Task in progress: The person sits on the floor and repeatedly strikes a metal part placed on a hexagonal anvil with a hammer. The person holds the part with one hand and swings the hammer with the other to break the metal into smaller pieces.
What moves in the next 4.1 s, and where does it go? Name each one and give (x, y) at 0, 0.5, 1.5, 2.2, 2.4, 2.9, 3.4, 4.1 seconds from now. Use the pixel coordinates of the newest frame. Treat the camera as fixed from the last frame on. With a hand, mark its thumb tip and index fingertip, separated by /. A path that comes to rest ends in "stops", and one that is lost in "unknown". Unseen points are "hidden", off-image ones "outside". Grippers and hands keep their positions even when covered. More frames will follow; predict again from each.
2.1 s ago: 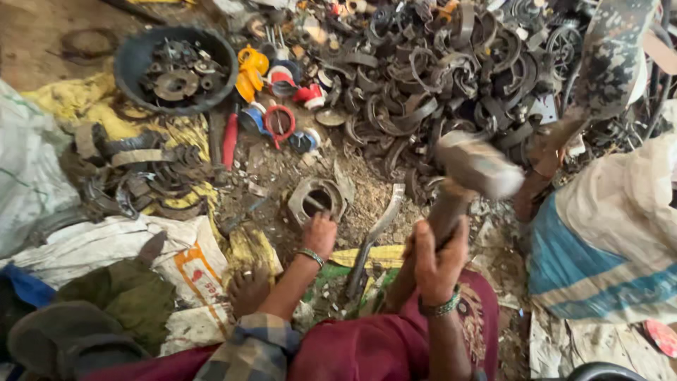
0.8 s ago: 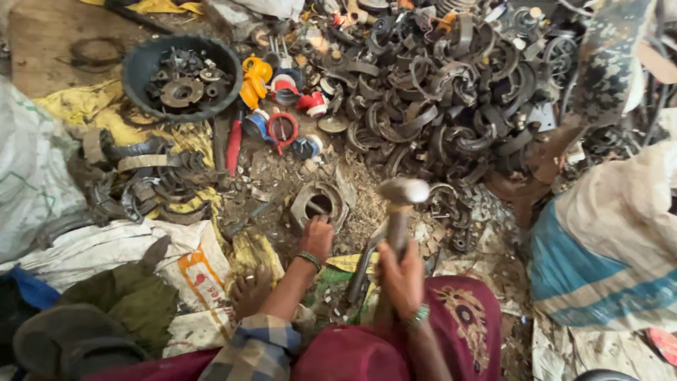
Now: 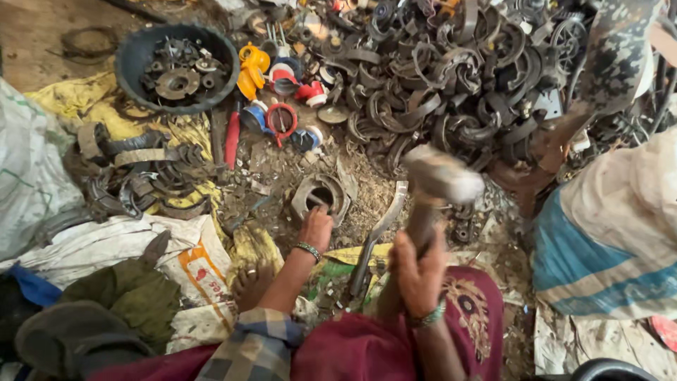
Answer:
wooden-handled hammer: (425, 217) (363, 252) (371, 244) (368, 248) (369, 247) (369, 246) (378, 222) (407, 206)
left hand: (326, 219)/(325, 215) (318, 222)/(318, 220) (328, 224)/(325, 220) (314, 193)/(306, 197) (319, 202)/(312, 196) (320, 226)/(321, 224) (321, 236)/(320, 233) (321, 230)/(320, 230)
right hand: (401, 235)/(410, 230) (358, 258)/(365, 250) (363, 245)/(362, 253) (362, 244)/(361, 249) (363, 243)/(361, 250) (358, 250)/(361, 253) (360, 241)/(374, 230) (381, 219)/(393, 209)

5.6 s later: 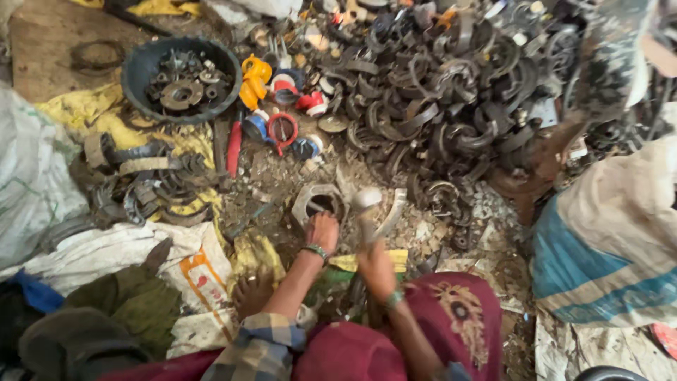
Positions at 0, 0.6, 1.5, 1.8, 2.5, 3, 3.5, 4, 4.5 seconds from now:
wooden-handled hammer: (368, 233) (419, 212) (360, 237) (408, 220) (399, 227) (364, 244) (406, 214) (382, 224) (362, 251)
right hand: (362, 251)/(375, 240) (395, 230)/(410, 219) (355, 251)/(366, 240) (391, 240)/(399, 230) (384, 246)/(393, 237) (354, 259)/(365, 246) (385, 231)/(399, 223) (371, 249)/(384, 237) (352, 260)/(361, 249)

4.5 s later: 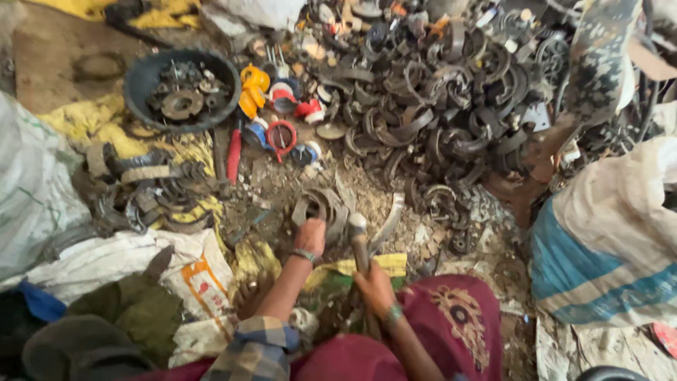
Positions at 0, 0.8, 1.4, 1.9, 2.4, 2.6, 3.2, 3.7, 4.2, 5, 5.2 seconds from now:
wooden-handled hammer: (361, 254) (369, 238) (413, 266) (422, 264) stops
curved machete blade: (383, 233) (383, 233) (383, 233) (401, 237) (392, 235) (400, 236) (400, 220) (434, 213) (357, 224) (514, 272) (327, 244)
curved metal brake shoe: (315, 210) (315, 209) (318, 207) (326, 201) (326, 202) (329, 202) (329, 209) stops
left hand: (316, 231)/(317, 232) (326, 227)/(328, 223) (326, 220)/(329, 220) (318, 210)/(322, 202) (322, 204)/(311, 190) (326, 216)/(319, 204) (314, 213)/(310, 211) (315, 217)/(311, 218) (308, 214)/(307, 217) stops
right hand: (350, 264)/(360, 253) (364, 256)/(371, 255) (414, 240)/(411, 244) (367, 258)/(377, 257) (361, 259)/(376, 261) (366, 247)/(368, 256) (364, 248)/(375, 244) (383, 232)/(385, 230) (371, 243)/(379, 239) (406, 223)/(407, 222) (353, 253)/(361, 252)

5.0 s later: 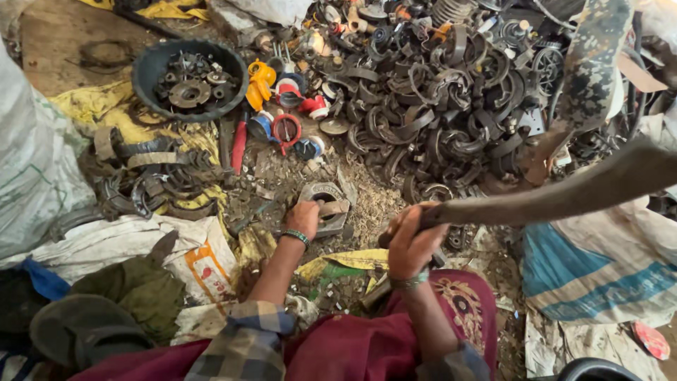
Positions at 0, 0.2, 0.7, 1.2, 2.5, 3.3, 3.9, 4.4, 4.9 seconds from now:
curved machete blade: (545, 203) (357, 212) (384, 177) (461, 165) (452, 167) (344, 205) (353, 206) (368, 178) (500, 165)
right hand: (413, 217)/(413, 217) (358, 250)/(366, 249) (370, 236)/(378, 234) (394, 222)/(402, 218) (387, 221)/(395, 218) (358, 243)/(366, 238) (356, 246)/(364, 243) (369, 233)/(378, 233) (403, 211)/(406, 211)

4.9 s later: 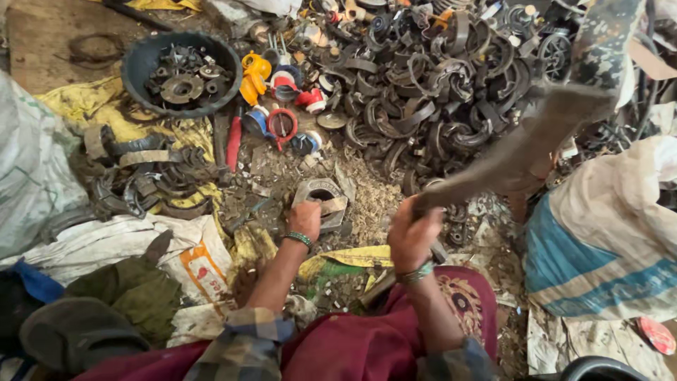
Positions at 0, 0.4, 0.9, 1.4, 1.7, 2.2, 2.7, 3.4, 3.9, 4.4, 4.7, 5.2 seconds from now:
curved machete blade: (502, 161) (420, 160) (372, 186) (354, 204) (492, 152) (437, 142) (370, 186) (374, 197) (405, 195) (439, 185) (366, 194) (344, 195)
right hand: (402, 208)/(405, 208) (391, 222)/(399, 218) (369, 236)/(375, 233) (353, 242)/(362, 233) (396, 209)/(404, 209) (390, 213)/(400, 210) (367, 246)/(378, 244) (363, 245)/(373, 242) (365, 233)/(367, 234) (378, 224)/(384, 222) (361, 235)/(373, 234) (353, 238)/(363, 232)

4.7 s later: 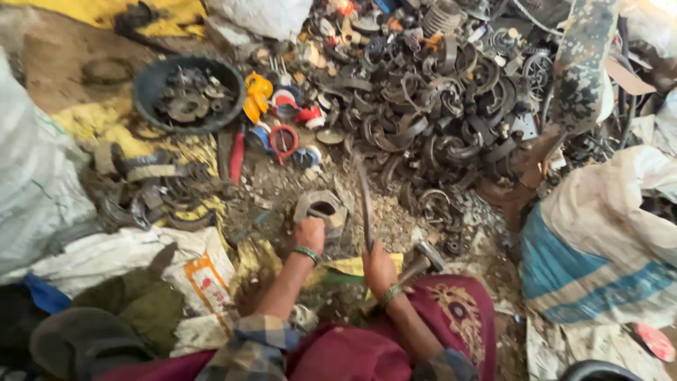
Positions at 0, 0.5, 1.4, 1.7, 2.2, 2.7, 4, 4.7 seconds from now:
curved machete blade: (366, 206) (345, 208) (355, 209) (411, 164) (391, 165) (390, 161) (352, 198) (374, 222)
right hand: (362, 247)/(374, 245) (355, 250)/(364, 243) (364, 245)/(370, 244) (379, 229)/(386, 226) (373, 230)/(382, 227) (376, 232)/(386, 228) (361, 248)/(368, 247) (363, 246)/(366, 256)

